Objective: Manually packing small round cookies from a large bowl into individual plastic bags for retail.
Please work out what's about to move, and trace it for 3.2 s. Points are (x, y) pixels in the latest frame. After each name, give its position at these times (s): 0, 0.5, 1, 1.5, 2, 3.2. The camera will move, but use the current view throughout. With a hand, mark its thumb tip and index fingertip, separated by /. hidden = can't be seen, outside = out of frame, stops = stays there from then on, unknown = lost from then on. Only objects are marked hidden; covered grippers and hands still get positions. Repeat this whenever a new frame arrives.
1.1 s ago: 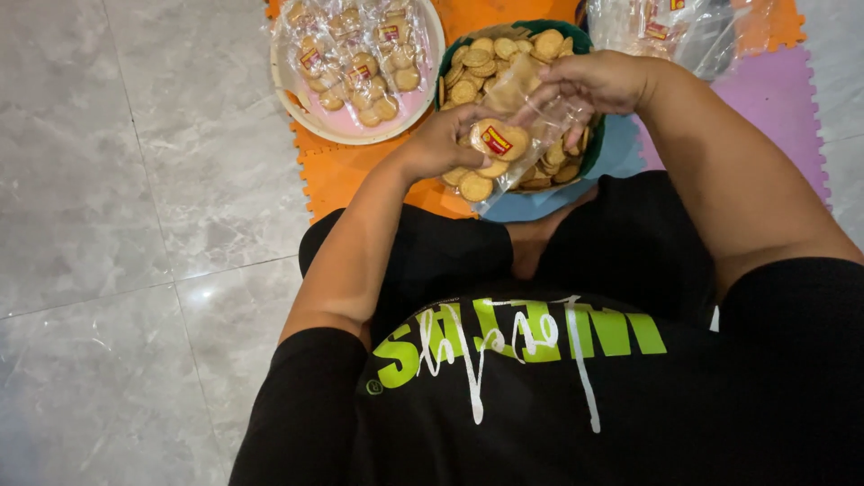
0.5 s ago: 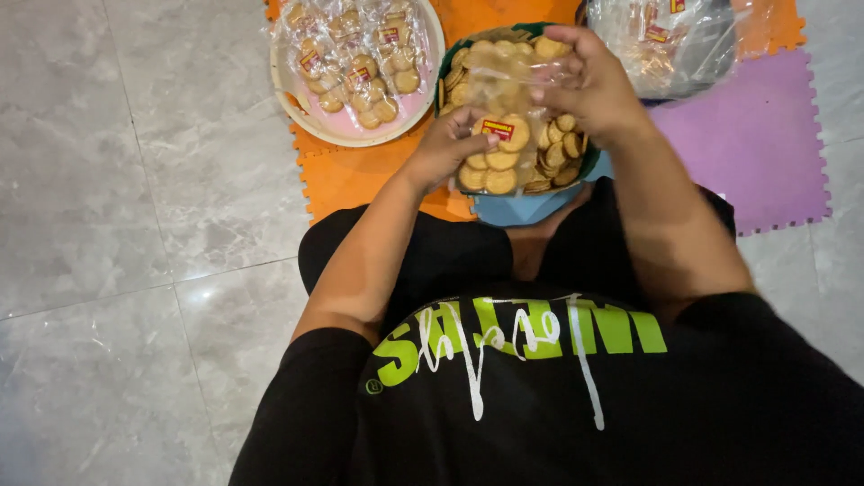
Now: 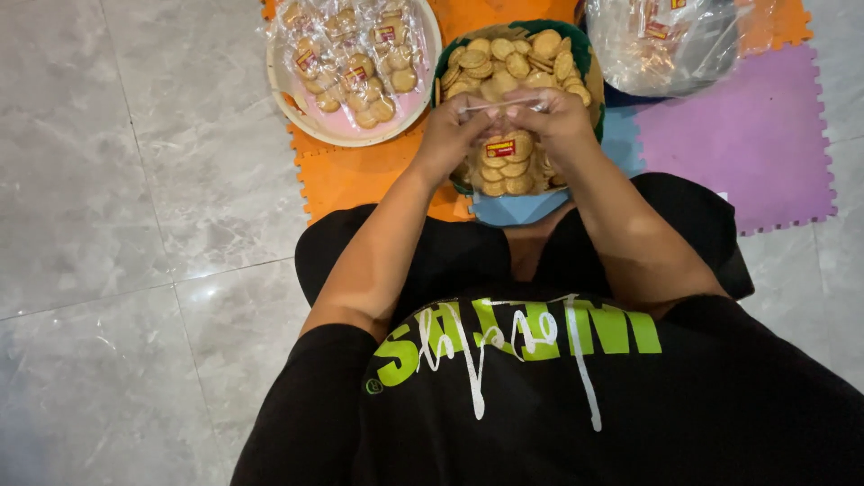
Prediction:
left hand: (494, 115)/(492, 111) (490, 106)/(492, 107) (474, 97)/(481, 99) (491, 105)/(493, 104) (466, 94)/(476, 89) (485, 105)/(485, 107)
right hand: (512, 113)/(508, 99) (510, 105)/(512, 99) (528, 87)/(528, 91) (514, 102)/(515, 96) (526, 82)/(529, 88) (512, 105)/(514, 99)

